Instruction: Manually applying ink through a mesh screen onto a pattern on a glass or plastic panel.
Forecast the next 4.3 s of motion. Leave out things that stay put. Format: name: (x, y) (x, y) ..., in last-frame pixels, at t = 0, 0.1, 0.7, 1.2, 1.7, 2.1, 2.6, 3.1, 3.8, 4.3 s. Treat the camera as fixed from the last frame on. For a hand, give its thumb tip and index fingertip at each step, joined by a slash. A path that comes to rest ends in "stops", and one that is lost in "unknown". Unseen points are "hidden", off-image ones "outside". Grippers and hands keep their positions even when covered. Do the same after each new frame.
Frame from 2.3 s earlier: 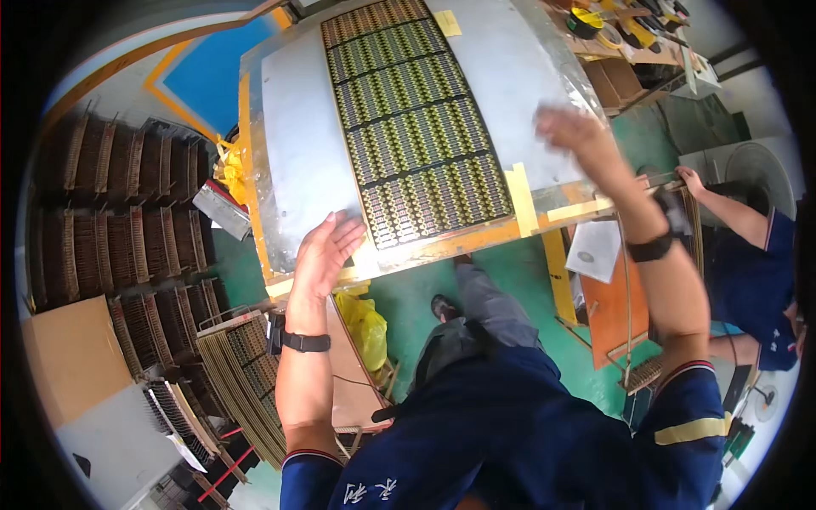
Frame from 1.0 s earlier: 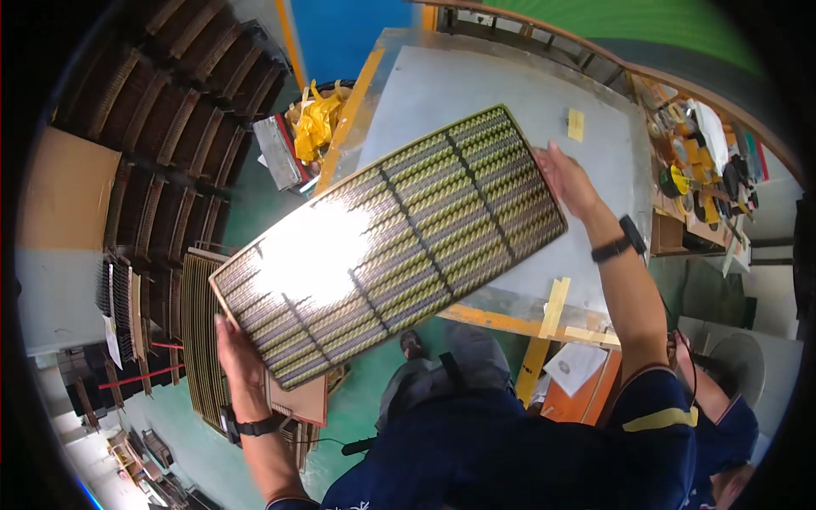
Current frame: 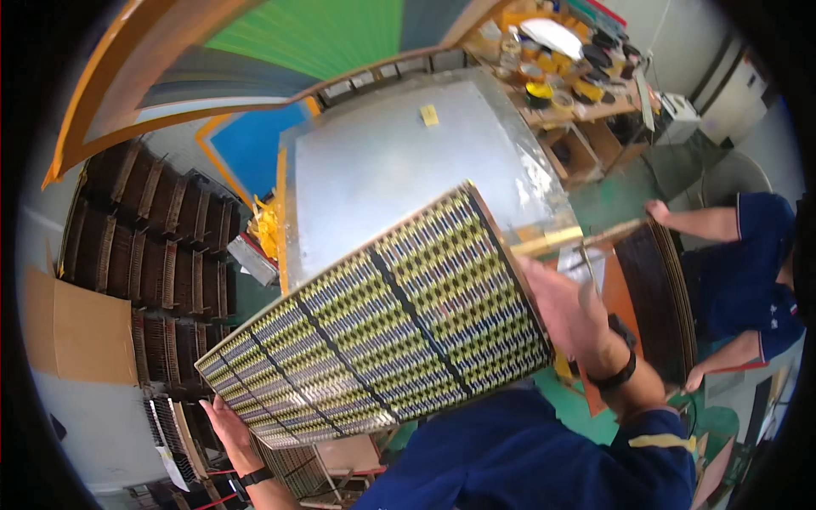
black patterned circuit panel: (363, 334) (370, 334) (360, 330) (362, 350) (365, 356) (358, 346) (395, 334) (403, 334) (382, 319) (388, 294)
left hand: (200, 402)/(222, 386) (198, 402)/(222, 388) (183, 395)/(215, 379) (167, 396)/(205, 372) (172, 393)/(210, 369) (170, 397)/(207, 371) (181, 427)/(212, 388) (186, 438)/(217, 395) (179, 405)/(215, 379) (175, 353)/(227, 330)
right hand: (595, 274)/(502, 255) (591, 237)/(498, 241) (587, 230)/(500, 239) (628, 212)/(572, 203) (634, 233)/(579, 219) (617, 208)/(571, 198) (638, 213)/(603, 197) (644, 215)/(612, 197) (634, 205)/(598, 201) (627, 195)/(598, 195)

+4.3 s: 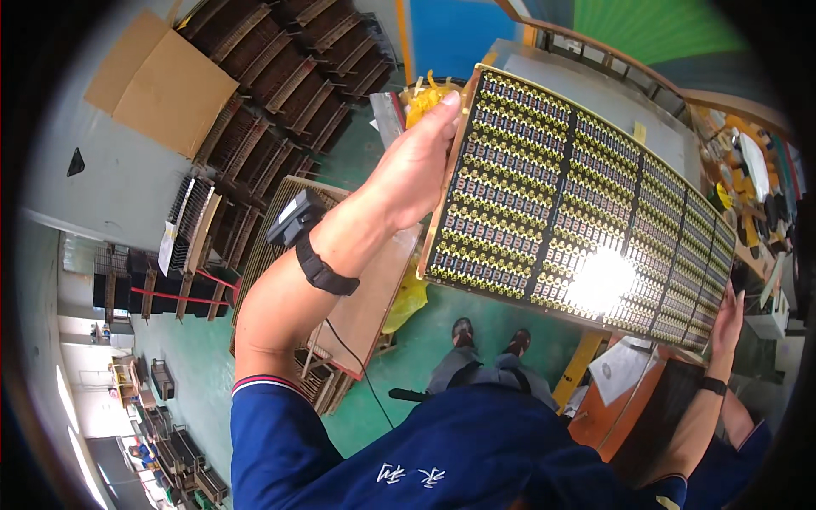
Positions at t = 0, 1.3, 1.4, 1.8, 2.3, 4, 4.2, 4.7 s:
black patterned circuit panel: (599, 217) (508, 246) (514, 233) (511, 227) (516, 225) (580, 251) (584, 248) (580, 240)
left hand: (453, 92)/(500, 125) (280, 205)/(307, 209) (276, 206)/(310, 210) (284, 205)/(312, 212) (281, 206)/(311, 211) (322, 235)/(389, 210) (332, 235)/(394, 209) (334, 233)/(395, 208)
right hand: (742, 293)/(727, 278) (690, 289)/(669, 254) (701, 266)/(670, 235) (707, 245)/(666, 224) (706, 249)/(670, 223) (727, 272)/(713, 254) (728, 272)/(714, 255) unknown

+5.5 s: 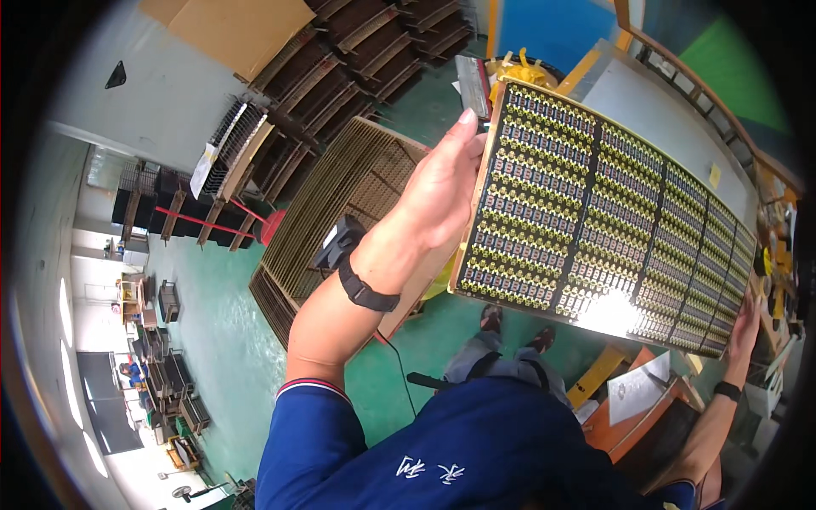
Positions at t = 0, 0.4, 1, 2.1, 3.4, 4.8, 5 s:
black patterned circuit panel: (625, 229) (592, 220) (332, 214) (341, 211) hidden hidden hidden
black patterned circuit panel: hidden hidden hidden hidden (653, 467) (687, 356) (667, 312)
left hand: (465, 109)/(526, 142) (398, 135)/(462, 155) (264, 319)/(254, 305) (297, 318)/(290, 314) (566, 307)/(569, 292) (665, 299)/(674, 292) (649, 246)/(657, 246)
right hand: (760, 301)/(752, 287) (756, 266)/(746, 252) (500, 91)/(495, 57) (411, 138)/(391, 114) (631, 479)/(646, 484) (702, 428)/(686, 421) (696, 378)/(686, 374)

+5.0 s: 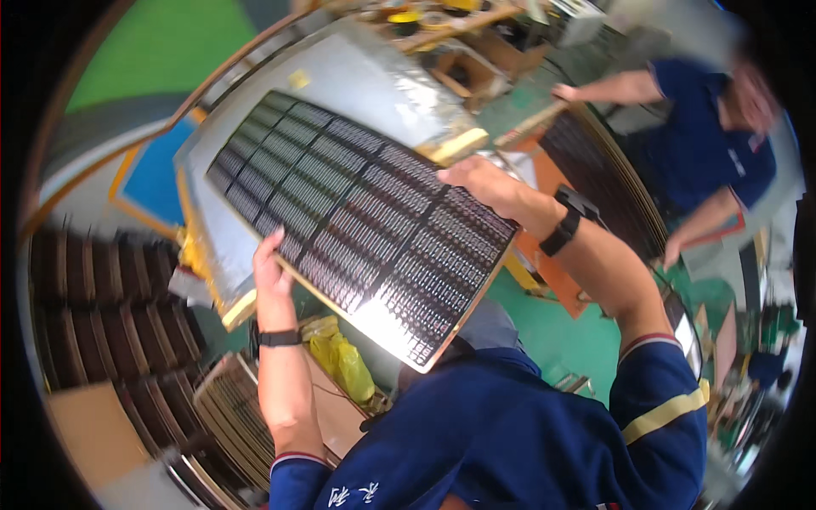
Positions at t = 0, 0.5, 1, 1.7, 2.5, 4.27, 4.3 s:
black patterned circuit panel: (351, 214) (293, 147) (298, 163) (299, 165) (299, 153) hidden hidden
orange-framed mesh printing screen: (153, 54) hidden hidden hidden hidden (255, 180) (259, 174)
left hand: (285, 228)/(294, 212) (335, 310)/(327, 294) (337, 281)/(319, 258) (337, 281)/(320, 260) (331, 279)/(315, 254) (261, 354)/(247, 334) (261, 362)/(254, 340)
right hand: (447, 169)/(445, 180) (346, 137)/(349, 142) (351, 150)/(353, 156) (353, 150)/(355, 157) (355, 169)/(359, 129) (335, 106)/(349, 55) (338, 111)/(346, 69)

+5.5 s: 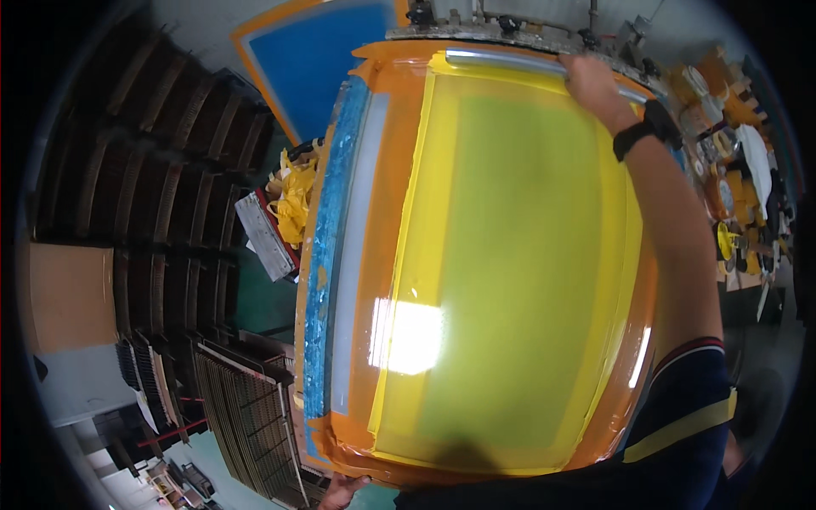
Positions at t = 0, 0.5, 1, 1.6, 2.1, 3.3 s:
orange-framed mesh printing screen: (497, 255) (498, 280) (504, 259) (505, 272) stops
metal squeegee with green blade: (555, 70) (528, 219) outside outside (477, 457) (521, 67)
left hand: (364, 480)/(355, 459) (367, 471)/(358, 449) (367, 456)/(371, 455) (370, 470)/(387, 465) (380, 426)/(398, 415) (425, 68)/(434, 38)
right hand: (571, 78)/(564, 69) (556, 218)/(545, 206) (493, 474)/(488, 472) (554, 492)/(554, 487) (569, 444)/(572, 429) (618, 101)/(616, 93)

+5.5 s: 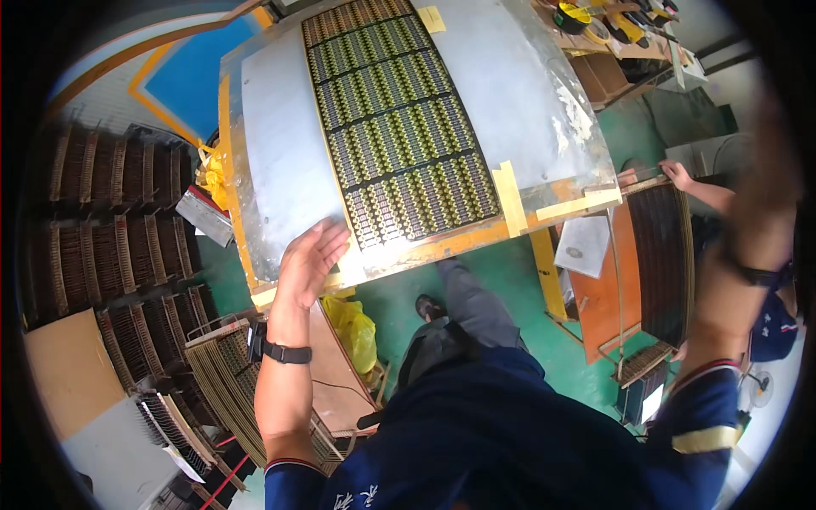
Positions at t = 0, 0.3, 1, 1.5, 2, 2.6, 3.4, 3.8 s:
black patterned circuit panel: (395, 121) (395, 121) (319, 221) (325, 208) (328, 226) (272, 370) (289, 403) (235, 440)
left hand: (314, 229)/(329, 225) (323, 224)/(333, 220) (215, 345)/(225, 321) (149, 380)/(172, 331) (177, 419)/(190, 375) (253, 483)/(247, 461) (321, 507)/(313, 484) outside

